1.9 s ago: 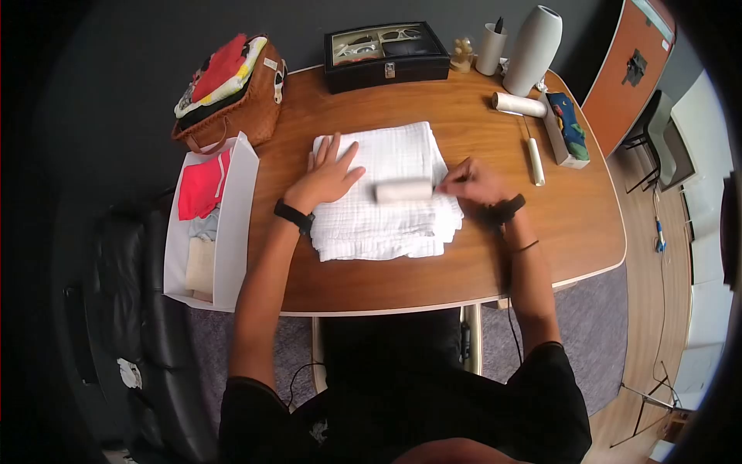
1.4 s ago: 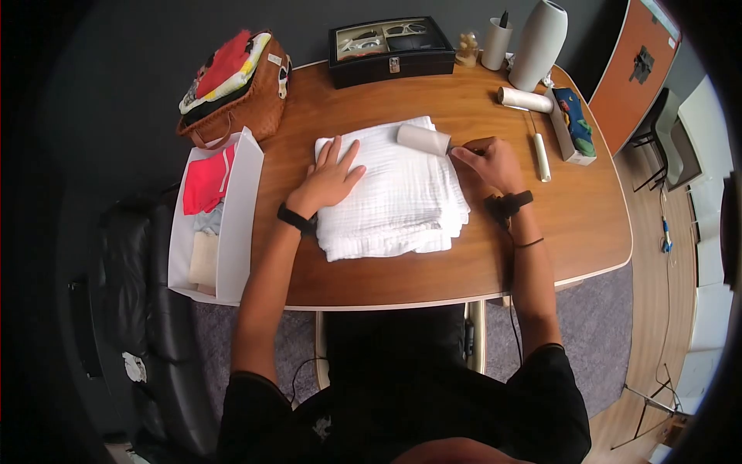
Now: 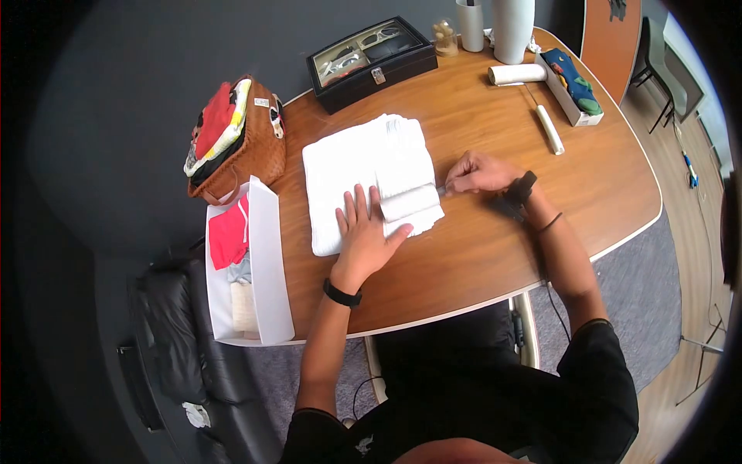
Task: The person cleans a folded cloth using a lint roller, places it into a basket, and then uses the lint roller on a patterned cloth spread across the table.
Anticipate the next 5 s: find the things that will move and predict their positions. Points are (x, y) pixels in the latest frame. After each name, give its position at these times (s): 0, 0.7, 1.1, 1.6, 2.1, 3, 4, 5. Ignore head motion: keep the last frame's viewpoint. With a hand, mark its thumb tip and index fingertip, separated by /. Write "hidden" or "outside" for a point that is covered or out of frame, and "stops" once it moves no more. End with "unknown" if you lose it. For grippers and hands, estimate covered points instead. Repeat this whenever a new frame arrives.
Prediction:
lint roller with grey handle: (420, 200) (426, 152) (421, 170) (438, 195) (425, 183) (405, 141) (373, 191) (405, 155)
folded white cloth: (366, 176) (371, 199) (382, 200) (378, 183) (380, 177) (399, 194) (397, 204) (367, 198)
left hand: (407, 226)/(369, 190) (435, 255)/(390, 208) (401, 240)/(360, 183) (392, 227)/(354, 171) (392, 230)/(355, 170) (416, 254)/(420, 219) (414, 254)/(417, 221) (385, 221)/(342, 185)
right hand: (449, 186)/(450, 193) (458, 153)/(463, 159) (455, 168)/(459, 174) (464, 176)/(468, 183) (456, 174)/(460, 182) (441, 155)/(451, 154) (417, 190)/(415, 175) (448, 164)/(445, 155)

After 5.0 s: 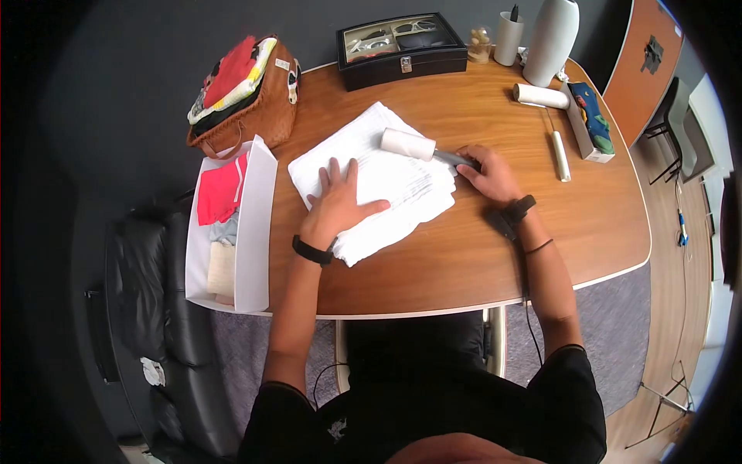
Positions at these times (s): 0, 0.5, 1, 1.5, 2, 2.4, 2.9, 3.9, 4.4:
lint roller with grey handle: (420, 147) (435, 129) (435, 132) (429, 137) (426, 150) (432, 130) (432, 123) (429, 156) (455, 123)
folded white cloth: (373, 181) (375, 176) (378, 177) (378, 179) (379, 180) (382, 183) (371, 164) (394, 176) (394, 177)
left hand: (385, 208)/(348, 163) (372, 215)/(357, 150) (372, 222)/(363, 153) unknown
right hand: (460, 166)/(458, 156) (469, 162)/(466, 155) (471, 162)/(468, 156) (464, 162)/(460, 159) (466, 169)/(459, 165) (465, 154)/(470, 164) (467, 148)/(470, 163) (471, 173)/(467, 175) (483, 146)/(482, 155)

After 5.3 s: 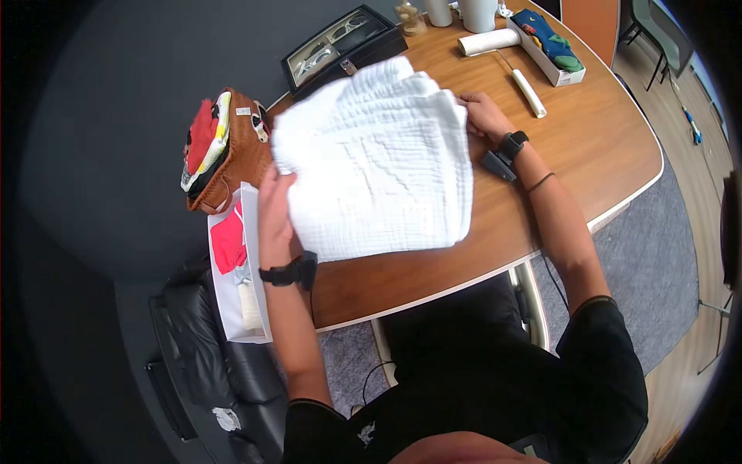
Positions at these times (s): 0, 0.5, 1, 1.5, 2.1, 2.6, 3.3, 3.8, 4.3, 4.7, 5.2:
lint roller with grey handle: (410, 96) (413, 92) (380, 121) (413, 201) (396, 170) (396, 112) (367, 161) (352, 176) (408, 83) (412, 83) (421, 85)
folded white cloth: (377, 162) (385, 182) (379, 198) (371, 200) (371, 200) (366, 193) (390, 184) (388, 185) (387, 176) (352, 146) (344, 145)
left hand: (292, 174)/(289, 154) (385, 210)/(340, 177) (332, 174)/(314, 152) (350, 169)/(332, 151) (350, 170)/(332, 152) (431, 242)/(410, 195) (440, 247)/(411, 199) (444, 249)/(414, 203) (433, 241)/(408, 196) (373, 193)/(365, 165) (368, 181)/(356, 157)
right hand: (447, 97)/(455, 114) (448, 100)/(451, 114) (419, 135)/(418, 152) (452, 175)/(435, 176) (443, 169)/(424, 167) (437, 121)/(425, 115) (415, 158)/(397, 149) (395, 174)/(381, 165) (436, 105)/(432, 93) (438, 101)/(437, 95) (445, 102)/(451, 104)

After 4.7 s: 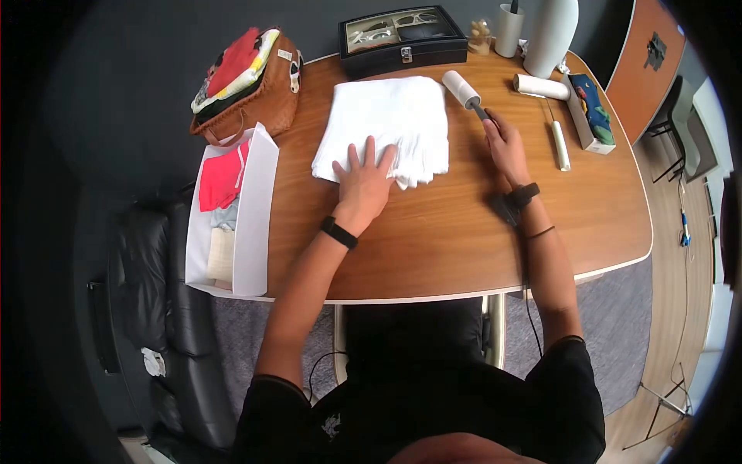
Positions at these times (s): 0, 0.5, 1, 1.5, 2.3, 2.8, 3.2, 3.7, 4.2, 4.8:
lint roller with grey handle: (467, 95) (473, 100) (495, 109) (492, 109) (489, 109) stops
folded white cloth: (385, 129) (377, 125) (370, 139) (362, 132) (362, 132) (362, 132) (362, 132) (362, 132) (362, 132) (376, 130)
red patterned cloth with polka dots and animal print: (234, 60) (234, 60) (234, 60) (234, 60) (235, 43) (369, 115) (377, 117) (428, 179) (439, 225) (439, 225)
left hand: (391, 181)/(394, 152) (391, 168)/(387, 141) (380, 190)/(379, 160) (361, 162)/(353, 134) (230, 45)/(222, 51) (379, 151)/(376, 152) (385, 154)/(374, 114) (433, 220)/(438, 176) (376, 140)/(343, 140) (345, 131)/(347, 133)
right hand: (485, 121)/(484, 115) (489, 125)/(492, 128) (488, 142)/(501, 146) (487, 144)/(499, 141) (485, 145)/(497, 132) (485, 145)/(499, 139) stops

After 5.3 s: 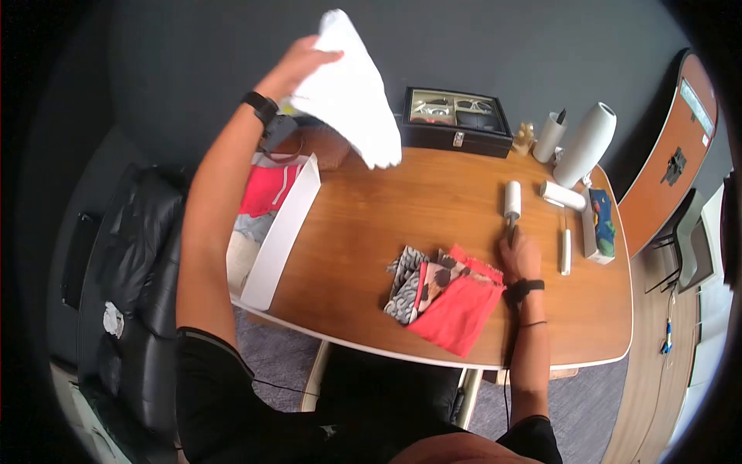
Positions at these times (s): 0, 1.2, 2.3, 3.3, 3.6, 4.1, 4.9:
lint roller with grey handle: (512, 206) (510, 206) (484, 211) (478, 211) (499, 204) (537, 219) (537, 220)
folded white cloth: (350, 95) (302, 88) stops
red patterned cloth with polka dots and animal print: (448, 298) (448, 298) (457, 242) (423, 224) (429, 224) (445, 225) (444, 243)
left hand: (345, 53)/(340, 48) (413, 214)/(417, 199) (451, 237)/(451, 229) (365, 201)/(353, 179) (423, 242)/(421, 209) (441, 245)/(442, 210) (416, 231)/(419, 215)
right hand: (504, 237)/(514, 237) (500, 237)/(510, 234) (479, 242)/(490, 245) (479, 242)/(485, 248) (499, 230)/(506, 235) (522, 232)/(538, 233) (492, 238)/(499, 224)

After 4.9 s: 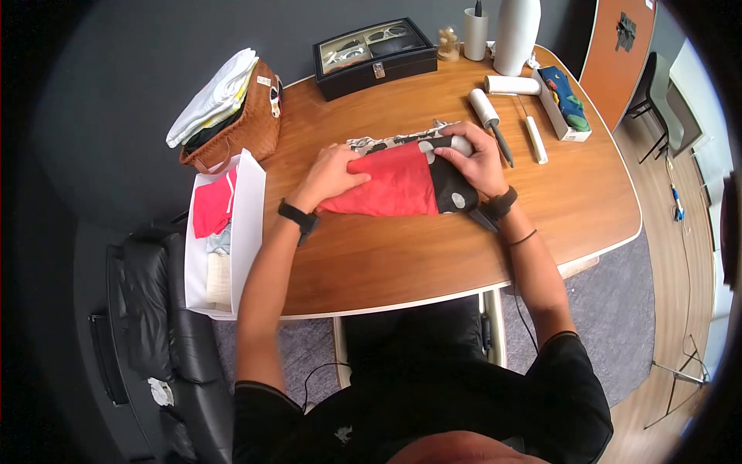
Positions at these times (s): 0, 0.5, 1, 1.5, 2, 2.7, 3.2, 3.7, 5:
red patterned cloth with polka dots and animal print: (397, 176) (362, 115) (381, 183) (346, 207) (352, 218) (352, 218) (352, 218) (335, 220) (296, 242)
left hand: (364, 177)/(361, 159) (275, 114)/(285, 97) (323, 239)/(324, 232) (231, 135)/(237, 120) (314, 150)/(296, 129) (369, 190)/(354, 151) (366, 239)/(356, 203) (347, 219)/(339, 208) (304, 223)/(311, 216)
right hand: (440, 151)/(442, 135) (438, 78)/(437, 68) (462, 223)/(442, 218) (503, 109)/(491, 75) (426, 144)/(432, 112) unknown

